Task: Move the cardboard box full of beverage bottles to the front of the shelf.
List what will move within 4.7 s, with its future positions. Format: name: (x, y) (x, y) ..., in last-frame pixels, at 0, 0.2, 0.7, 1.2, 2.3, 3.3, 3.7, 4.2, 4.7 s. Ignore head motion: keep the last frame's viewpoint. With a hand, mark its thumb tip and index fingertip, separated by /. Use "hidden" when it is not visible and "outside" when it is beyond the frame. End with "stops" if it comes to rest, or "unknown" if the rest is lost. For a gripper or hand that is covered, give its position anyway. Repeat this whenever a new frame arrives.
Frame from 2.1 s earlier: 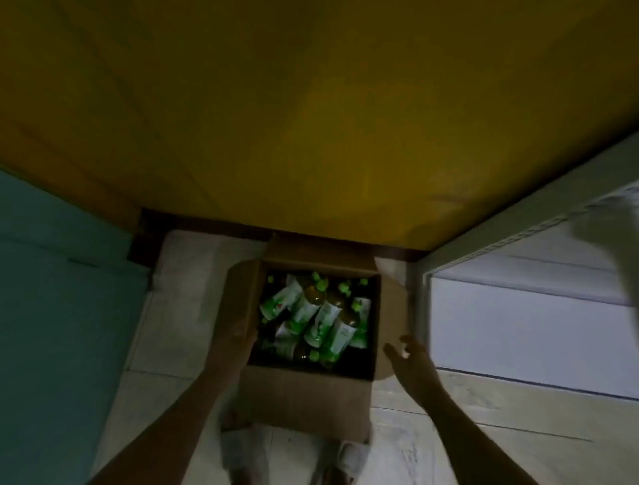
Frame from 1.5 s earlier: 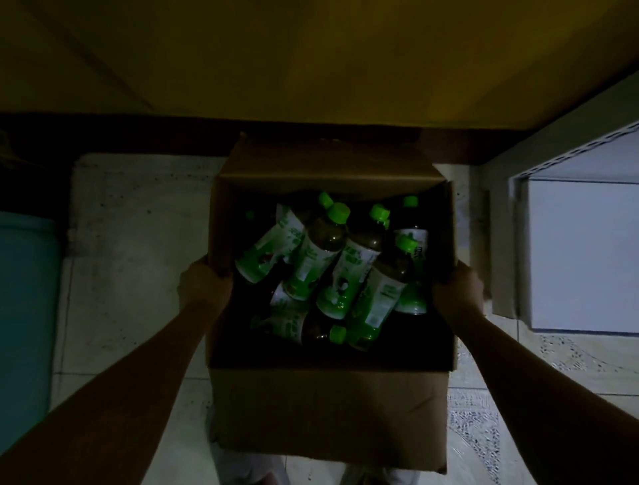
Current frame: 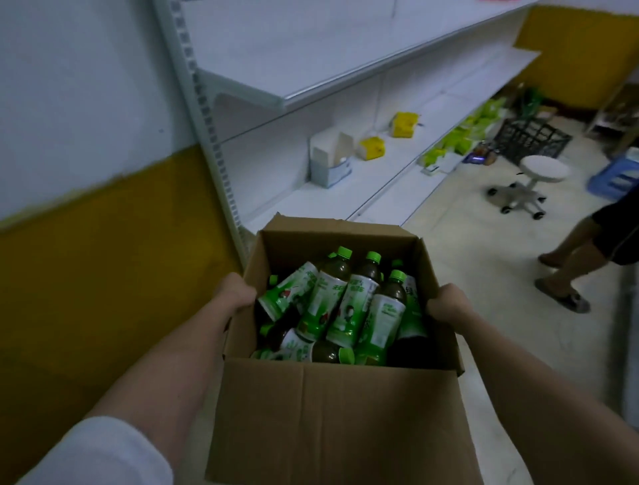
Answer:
open cardboard box: (341, 325) (401, 286) (495, 199) (522, 147) (555, 101) (531, 99) (518, 120) (502, 148) (486, 168)
left hand: (249, 296)/(245, 299) (315, 260)/(310, 257) (423, 178)/(414, 175) (470, 125)/(461, 127) (519, 91)/(517, 93) (509, 104)/(511, 105) (507, 129)/(505, 133) (489, 154)/(487, 157) (479, 181)/(478, 182)
right hand: (431, 307)/(435, 306) (486, 277)/(489, 277) (574, 195)/(576, 197) (585, 154)/(589, 157) (597, 103)/(597, 107) (548, 91)/(546, 93) (523, 108)/(522, 110) (507, 135)/(506, 137) (492, 157)/(491, 158)

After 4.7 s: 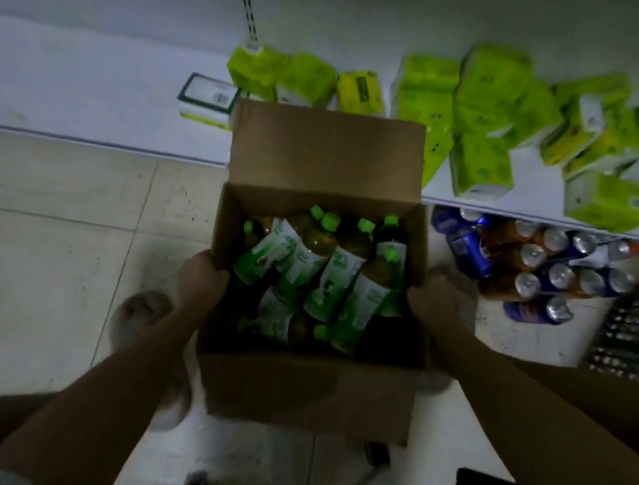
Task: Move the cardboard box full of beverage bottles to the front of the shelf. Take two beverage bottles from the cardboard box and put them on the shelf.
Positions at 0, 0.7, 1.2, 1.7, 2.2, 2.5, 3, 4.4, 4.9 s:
open cardboard box: (319, 280) (319, 264) stops
green tea bottle: (307, 259) (307, 259) (307, 259) (298, 204) (314, 228) (300, 224) (290, 223) hidden hidden
green tea bottle: (365, 300) (365, 300) (365, 300) (365, 300) (365, 300) (364, 270) (366, 260) hidden hidden
left hand: (218, 273)/(217, 269) (241, 225)/(237, 224) (296, 225)/(286, 202) (312, 237)/(304, 211) (331, 253)/(312, 221) (317, 249)/(299, 216) (311, 248)/(293, 216) unknown
right hand: (418, 282)/(423, 284) (411, 228)/(422, 212) (344, 197)/(358, 192) (320, 195)/(326, 199) (379, 216)/(388, 224) (349, 264)/(390, 257) (350, 263)/(378, 245) unknown

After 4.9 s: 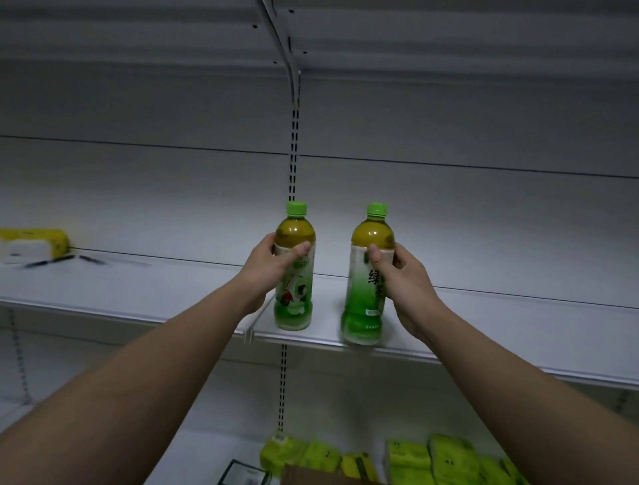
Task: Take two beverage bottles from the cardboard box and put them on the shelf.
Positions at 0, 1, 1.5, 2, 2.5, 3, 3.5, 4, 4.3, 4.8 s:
green tea bottle: (294, 267) (296, 259) (301, 245) (304, 241) stops
green tea bottle: (368, 275) (348, 262) (334, 247) (332, 243) (333, 236) stops
left hand: (306, 243)/(294, 237) (303, 290)/(285, 268) (306, 273)/(292, 262) (307, 268)/(298, 254) (304, 271)/(281, 258) (306, 299)/(291, 306) outside outside outside outside
right hand: (370, 245)/(369, 241) (343, 289)/(356, 272) (328, 271)/(341, 261) (328, 266)/(340, 256) (340, 259)/(349, 261) (336, 300)/(345, 312) outside outside outside outside

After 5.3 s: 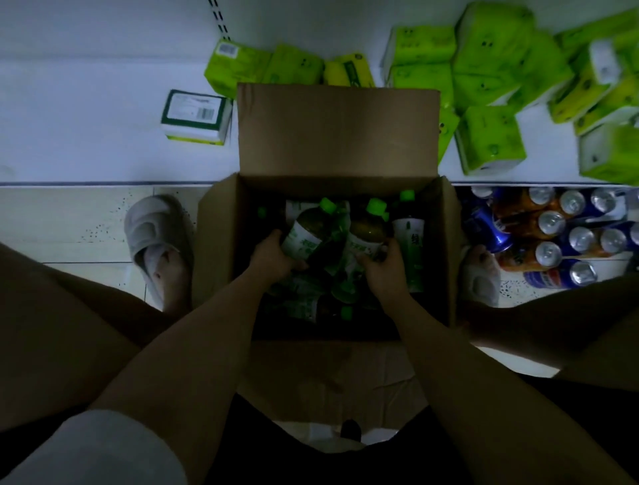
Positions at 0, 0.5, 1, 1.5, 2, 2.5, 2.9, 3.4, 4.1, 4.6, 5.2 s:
green tea bottle: (305, 236) (318, 218) (316, 258) hidden hidden hidden hidden hidden hidden hidden hidden
green tea bottle: (362, 250) (373, 240) (412, 247) hidden hidden hidden hidden hidden hidden hidden hidden
left hand: (309, 264)/(289, 235) (338, 236)/(325, 209) (319, 227)/(342, 231) unknown
right hand: (356, 250)/(370, 238) (382, 217)/(372, 207) (454, 195)/(387, 183) unknown

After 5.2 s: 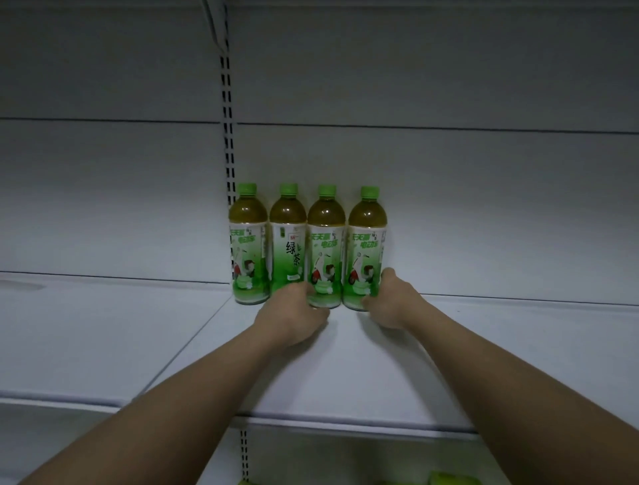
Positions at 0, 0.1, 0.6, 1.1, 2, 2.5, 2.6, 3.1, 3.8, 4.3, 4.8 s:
left hand: (327, 307)/(315, 291) (334, 302)/(315, 293) (311, 280)/(282, 282) outside outside outside outside outside outside outside outside
right hand: (363, 297)/(376, 282) (367, 297)/(371, 282) (360, 278)/(373, 288) outside outside outside outside outside outside outside outside

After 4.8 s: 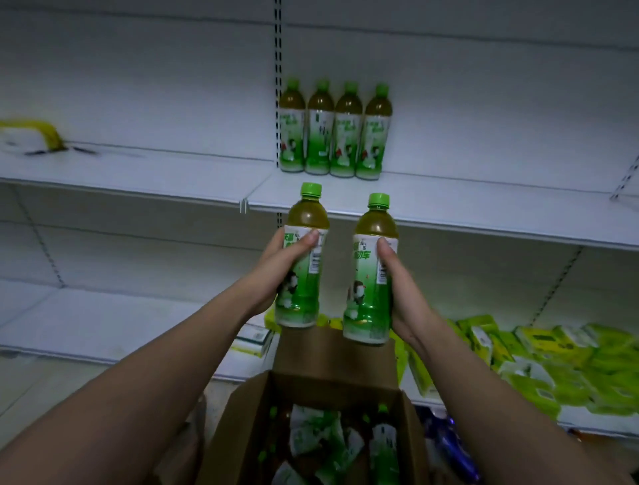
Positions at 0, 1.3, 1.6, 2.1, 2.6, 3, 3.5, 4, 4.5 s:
green tea bottle: (303, 256) (385, 140) (389, 142) (402, 141) (407, 135) (407, 134) (406, 132) (409, 126) (409, 126)
green tea bottle: (371, 270) (435, 149) (433, 150) (439, 149) (437, 141) (433, 138) (431, 137) (437, 128) (437, 128)
left hand: (318, 235)/(315, 228) (405, 127)/(391, 117) (404, 157)/(385, 136) (404, 182)/(384, 164) (407, 170)/(386, 154) (406, 169)/(387, 154) (399, 171)/(389, 157) (399, 168)/(379, 164) (360, 196)/(344, 204)
right hand: (374, 245)/(348, 253) (430, 133)/(432, 128) (428, 141)/(431, 136) (427, 164)/(439, 155) (426, 155)/(436, 150) (421, 160)/(431, 145) (420, 174)/(432, 156) (417, 166)/(422, 178) (375, 204)/(378, 215)

